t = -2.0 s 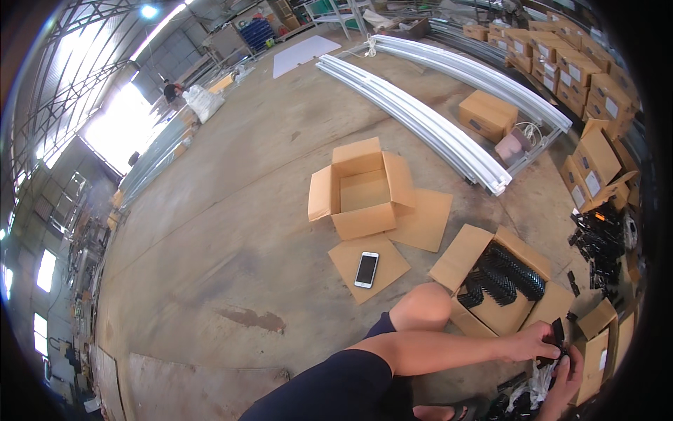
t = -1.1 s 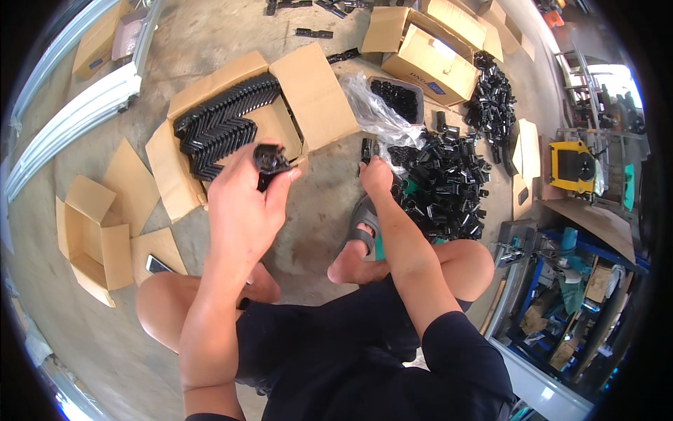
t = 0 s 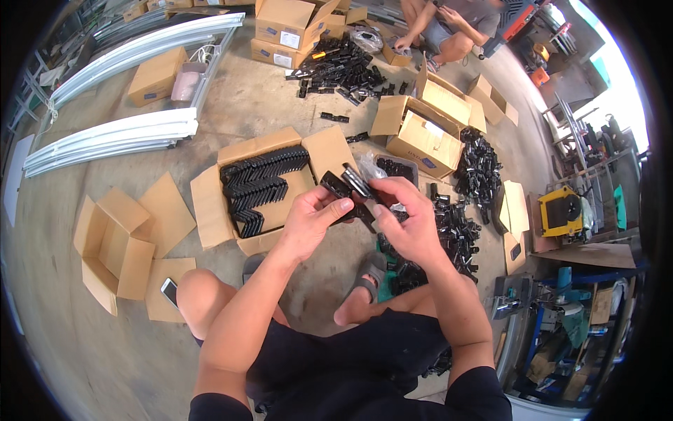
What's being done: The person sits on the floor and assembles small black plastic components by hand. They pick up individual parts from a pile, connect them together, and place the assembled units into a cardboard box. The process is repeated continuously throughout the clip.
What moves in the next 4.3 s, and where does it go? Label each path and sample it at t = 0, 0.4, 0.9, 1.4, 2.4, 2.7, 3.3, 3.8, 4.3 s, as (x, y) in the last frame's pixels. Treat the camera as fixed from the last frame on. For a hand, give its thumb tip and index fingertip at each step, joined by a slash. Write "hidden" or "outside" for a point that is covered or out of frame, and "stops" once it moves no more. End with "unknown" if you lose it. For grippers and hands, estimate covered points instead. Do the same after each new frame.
black angled pipe joint bracket: (345, 198) (337, 207) (363, 263) (368, 321) (368, 211) (375, 215) (374, 219) (369, 217) (376, 219)
black straight pipe clamp half: (361, 186) (343, 198) (370, 257) (374, 315) (394, 202) (398, 206) (395, 209) stops
left hand: (351, 199)/(356, 189) (343, 210)/(347, 192) (357, 258)/(374, 253) (352, 314)/(393, 303) (368, 226)/(371, 201) (368, 232)/(372, 209) (372, 236)/(372, 212) (369, 237)/(372, 213) (376, 234)/(378, 210)
right hand: (379, 209)/(376, 184) (362, 221)/(357, 194) (394, 237)/(375, 203) (406, 310)/(379, 283) (380, 218)/(388, 187) (384, 225)/(390, 190) (381, 226)/(385, 200) (378, 225)/(382, 202) (381, 224)/(387, 200)

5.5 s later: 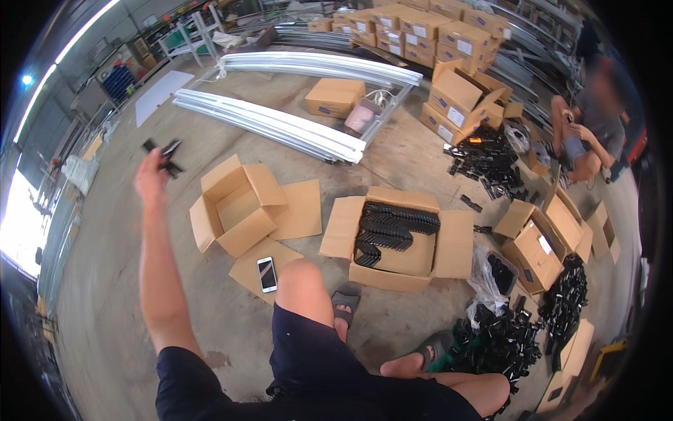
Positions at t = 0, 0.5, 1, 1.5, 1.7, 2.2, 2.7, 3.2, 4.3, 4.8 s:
black angled pipe joint bracket: (162, 159) (432, 265) (428, 272) (410, 251) (413, 255) (350, 176) (339, 184) (349, 175) (245, 127) (345, 171)
black straight pipe clamp half: (169, 151) (445, 272) (440, 280) (423, 251) (425, 256) (361, 174) (345, 188) (353, 180) (252, 127) (358, 175)
left hand: (157, 152)/(161, 151) (434, 258)/(441, 249) (430, 267)/(436, 259) (411, 241)/(416, 236) (410, 243)/(416, 238) (350, 163)/(349, 165) (346, 178)/(343, 180) (353, 172)/(350, 172) (248, 118)/(246, 123) (337, 172)/(337, 147)
right hand: (607, 358)/(607, 356) (460, 291)/(470, 265) (445, 291)/(450, 274) (468, 283)/(472, 270) (476, 286)/(481, 274) (484, 296)/(487, 283) (450, 299)/(461, 277) (441, 279)/(447, 259) (447, 278)/(449, 258) (441, 294)/(446, 274)

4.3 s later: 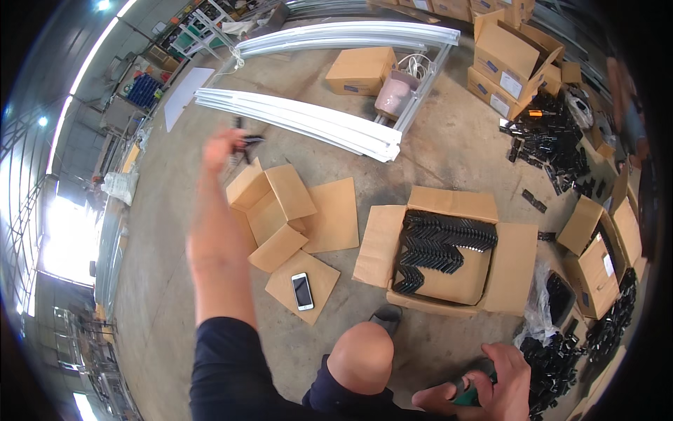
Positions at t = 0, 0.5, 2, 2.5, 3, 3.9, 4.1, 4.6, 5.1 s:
black angled pipe joint bracket: (243, 142) (350, 232) (480, 378) (478, 381) (475, 378) (468, 344) (467, 345) (472, 343) (479, 335)
black straight pipe clamp half: (251, 140) (370, 238) (491, 372) (488, 381) (484, 371) (470, 337) (470, 341) (471, 339) (485, 332)
left hand: (242, 131)/(243, 136) (337, 238)/(335, 194) (473, 386)/(489, 364) (477, 393)/(495, 372) (475, 383)/(489, 360) (460, 349)/(468, 315) (459, 351)/(470, 314) (463, 352)/(470, 314) (474, 342)/(488, 305)
right hand: (478, 374)/(490, 347) (462, 397)/(476, 376) (478, 388)/(494, 367) (485, 396)/(504, 375) (486, 384)/(502, 364) (543, 334)/(543, 338) (555, 311)/(555, 311) (548, 280)/(549, 278) (556, 288)/(560, 282)

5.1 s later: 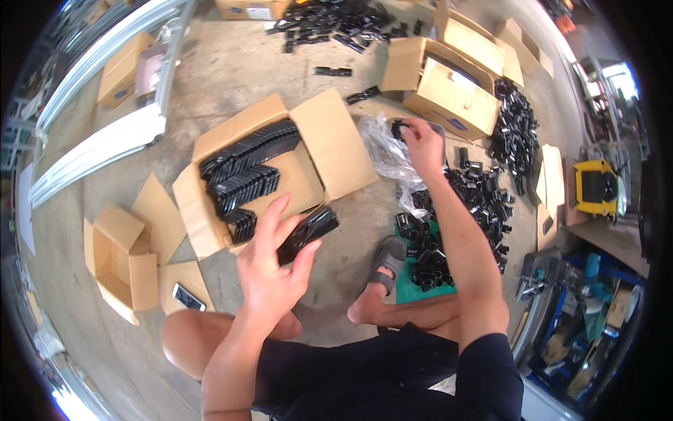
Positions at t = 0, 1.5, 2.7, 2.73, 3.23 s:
black angled pipe joint bracket: (305, 236) (296, 290) (297, 319) (298, 324) (308, 326)
black straight pipe clamp half: (310, 228) (303, 286) (311, 303) (313, 309) (331, 339)
left hand: (312, 246)/(281, 199) (301, 294)/(239, 287) (292, 316)/(268, 293) (291, 319)/(266, 296) (293, 325)/(274, 301)
right hand: (404, 130)/(406, 123) (331, 298)/(301, 300) (326, 344)/(333, 324) (319, 353)/(328, 331) (324, 348)/(364, 326)

